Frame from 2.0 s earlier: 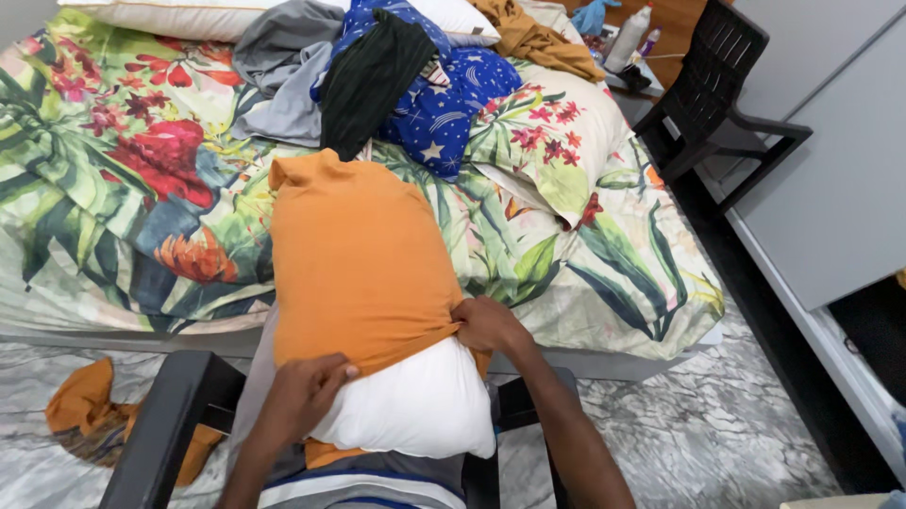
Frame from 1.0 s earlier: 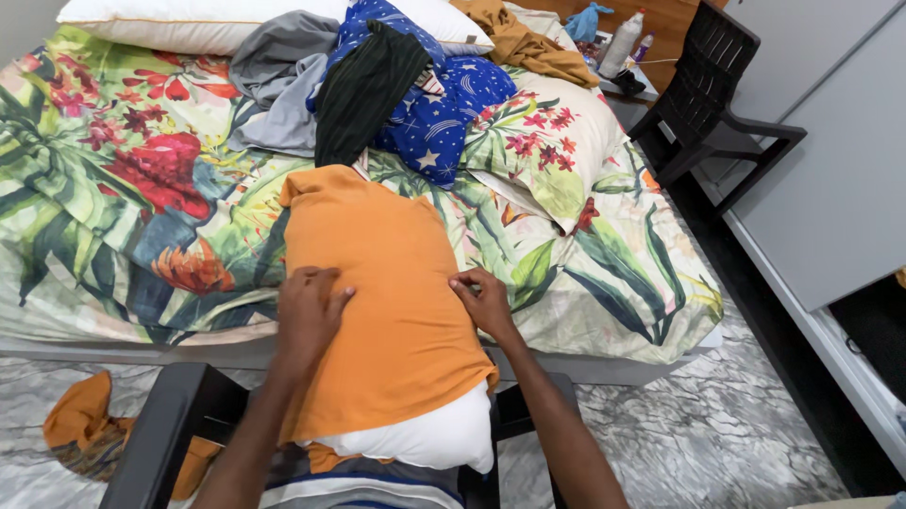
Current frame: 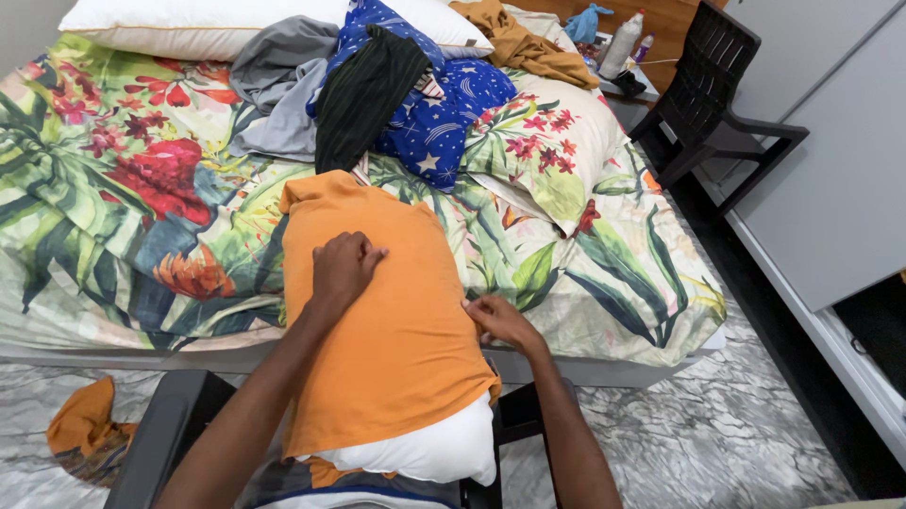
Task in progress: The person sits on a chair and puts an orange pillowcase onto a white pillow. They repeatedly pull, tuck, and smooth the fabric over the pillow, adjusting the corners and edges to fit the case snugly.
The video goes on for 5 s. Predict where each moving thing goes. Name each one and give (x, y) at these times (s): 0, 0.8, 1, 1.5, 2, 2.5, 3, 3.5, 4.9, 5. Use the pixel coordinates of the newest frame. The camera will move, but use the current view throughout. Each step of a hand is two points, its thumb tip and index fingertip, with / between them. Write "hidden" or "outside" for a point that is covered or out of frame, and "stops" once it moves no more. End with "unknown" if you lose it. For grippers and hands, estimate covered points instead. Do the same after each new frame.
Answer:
orange pillowcase: (382, 320) (386, 329) (386, 324) (390, 314) (393, 315) (387, 317) (394, 321) (390, 319) (378, 341) (377, 338)
white pillow: (432, 447) (414, 478) (421, 468) (420, 456) (426, 456) (420, 459) (426, 460) (431, 461) (419, 476) (418, 474)
left hand: (384, 254)/(366, 257) (378, 288)/(370, 283) (380, 280)/(377, 278) (381, 258)/(381, 256) (368, 249)/(354, 245) (371, 259)/(366, 262) (383, 268)/(376, 257) (382, 269)/(373, 262) (398, 284)/(385, 294) (391, 261)/(376, 266)
right hand: (467, 305)/(471, 318) (469, 374)/(473, 378) (470, 361)/(472, 364) (473, 326)/(473, 310) (468, 316)/(469, 304) (468, 315)/(469, 315) (459, 305)/(461, 299) (472, 297)/(470, 299) (408, 236)/(414, 240) (407, 238)/(412, 240)

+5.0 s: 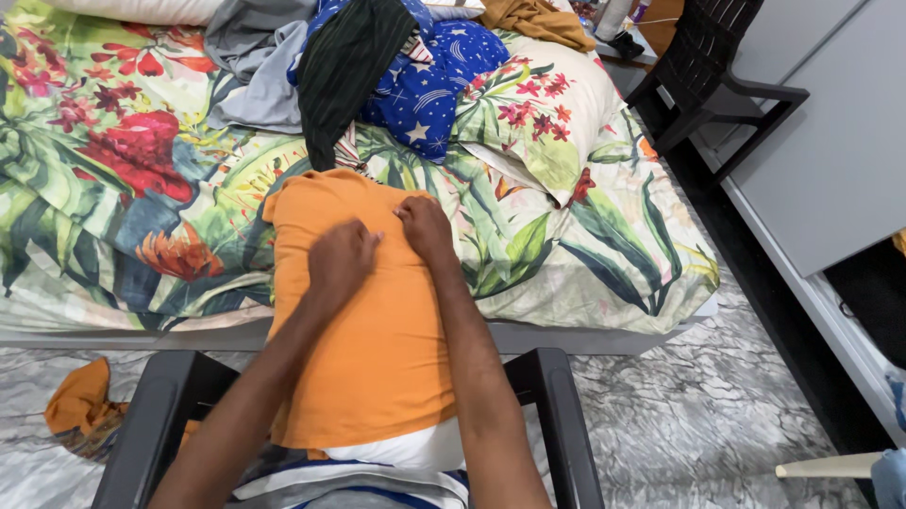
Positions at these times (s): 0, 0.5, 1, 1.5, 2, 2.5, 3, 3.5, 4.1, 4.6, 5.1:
left hand: (380, 236)/(364, 242) (375, 195)/(369, 191) (373, 186)/(371, 182) (386, 200)/(384, 201) (384, 224)/(363, 237) (348, 221)/(326, 228) (340, 234)/(320, 224) (337, 244)/(311, 225) (354, 240)/(353, 226) (356, 236)/(359, 231) (383, 259)/(372, 260)
right hand: (396, 212)/(401, 215) (400, 214)/(401, 205) (398, 211)/(401, 203) (401, 210)/(413, 219) (396, 240)/(424, 232) (403, 240)/(437, 251) (415, 237)/(443, 253) (389, 243)/(401, 242) (397, 235)/(407, 237) (404, 235)/(410, 238) (380, 258)/(409, 270)

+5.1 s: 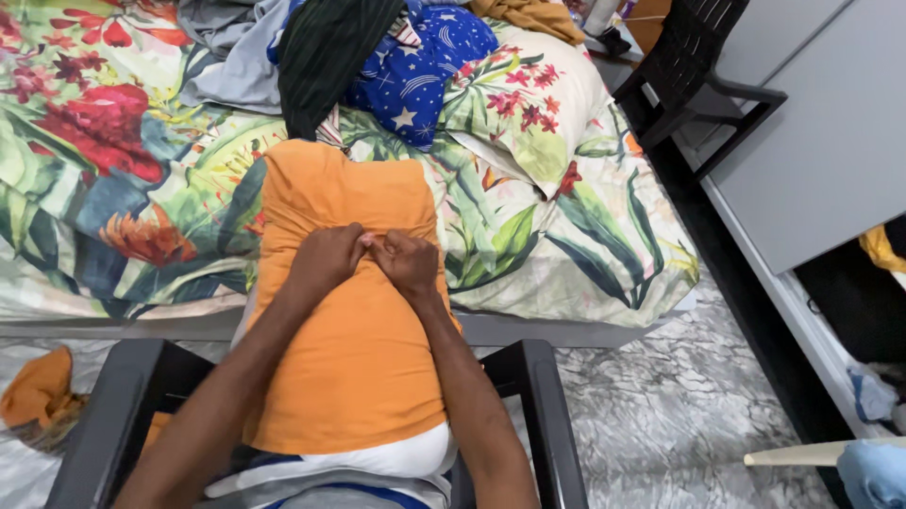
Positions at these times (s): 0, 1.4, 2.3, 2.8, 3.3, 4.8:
orange pillowcase: (351, 308) (360, 302) (357, 302) (354, 307) (361, 304) (359, 284)
left hand: (365, 244)/(354, 245) (352, 274)/(326, 243) (338, 253)/(337, 250) (366, 285)/(356, 266) (361, 277)/(351, 281) (386, 368)/(355, 307)
right hand: (362, 242)/(392, 256) (394, 263)/(427, 274) (407, 255)/(408, 258) (391, 263)/(399, 275) (403, 270)/(415, 285) (362, 353)/(368, 295)

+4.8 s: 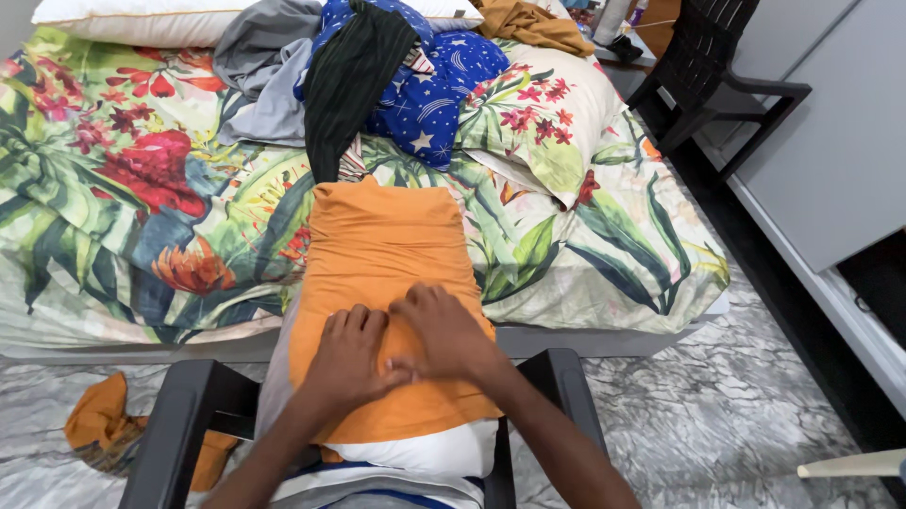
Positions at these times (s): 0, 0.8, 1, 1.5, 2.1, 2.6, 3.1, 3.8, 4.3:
orange pillowcase: (388, 300) (396, 276) (396, 275) (405, 277) (357, 249) (343, 255) (340, 255) (339, 231) (376, 250)
white pillow: (432, 448) (438, 373) (433, 372) (483, 398) (455, 345) (473, 328) (465, 335) hidden hidden
left hand: (416, 378)/(385, 321) (378, 349)/(324, 296) (372, 343)/(364, 296) (390, 384)/(383, 370) (409, 414)/(392, 406) (467, 349)/(451, 311) (456, 305)/(453, 300) (494, 349)/(507, 336) (505, 335)/(495, 311)
right hand: (394, 365)/(397, 310) (464, 309)/(464, 292) (459, 312)/(461, 298) (393, 402)/(391, 366) (365, 311)/(366, 291) (441, 373)/(450, 326) (446, 344)/(459, 315) (394, 341)/(390, 312) (472, 293)/(452, 275)

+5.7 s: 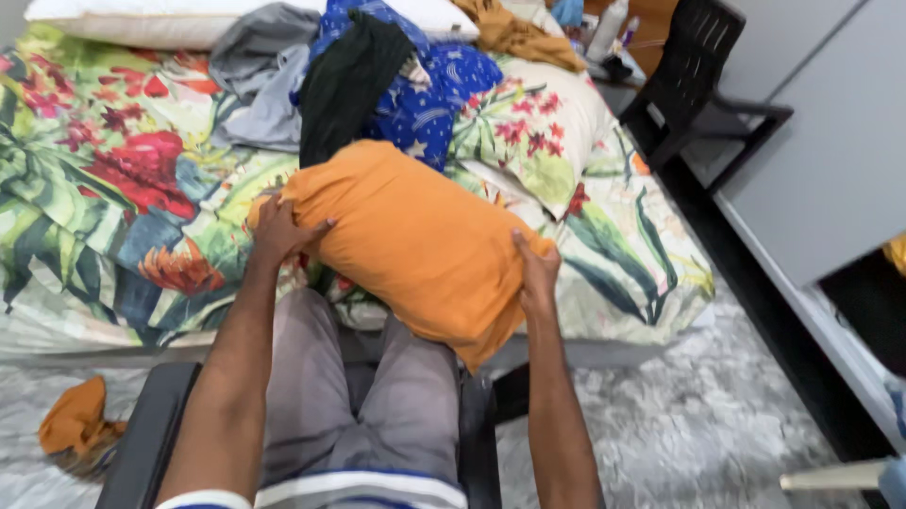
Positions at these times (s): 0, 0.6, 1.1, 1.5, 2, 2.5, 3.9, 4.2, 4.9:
orange pillowcase: (413, 247) (388, 270) (390, 267) (369, 270) (381, 270) (358, 263) (375, 310) (381, 291) (389, 310)
left hand: (333, 224)/(291, 195) (308, 322)/(282, 333) (264, 254)/(257, 280) (190, 232)/(182, 242) (307, 224)/(262, 213) (552, 293)/(507, 258) (535, 454)/(535, 457) (491, 349)/(495, 310) (298, 242)/(264, 245)
right hand: (516, 234)/(525, 233) (527, 245)/(525, 239) (541, 243)/(545, 248) (545, 250)/(552, 253) (545, 246)/(525, 247) (521, 262)/(504, 252) (451, 420)/(446, 377) (472, 368)/(473, 334) (534, 287)/(510, 292)

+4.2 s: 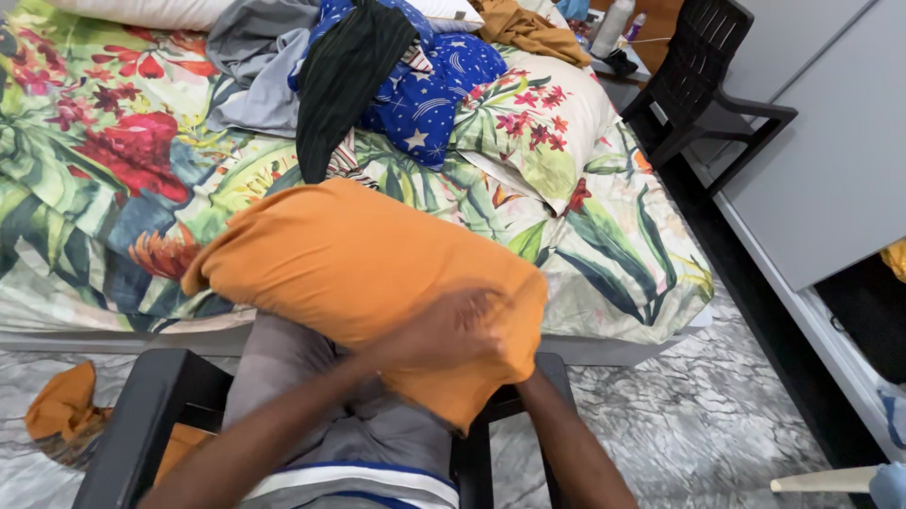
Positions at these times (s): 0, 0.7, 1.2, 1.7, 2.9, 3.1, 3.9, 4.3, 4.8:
orange pillowcase: (379, 283) (387, 302) (388, 247) (382, 254) (378, 282) (380, 281) (384, 298) (385, 294) (377, 282)
white pillow: hidden hidden hidden hidden hidden hidden (403, 419) (430, 411) (414, 381)
left hand: (491, 344)/(495, 305) (296, 231)/(261, 234) (271, 289)/(254, 307) (258, 245)/(274, 259) (457, 376)/(431, 306) (390, 346)/(381, 299) (352, 347)/(319, 328) (420, 424)/(407, 364) (381, 356)/(380, 336)
right hand: (469, 363)/(472, 329) (535, 282)/(510, 287) (548, 154)/(556, 176) (432, 283)/(464, 229) (510, 293)/(511, 302) (511, 293)/(511, 306) (454, 265)/(454, 257) (460, 270)/(463, 271) (456, 268)/(462, 254)

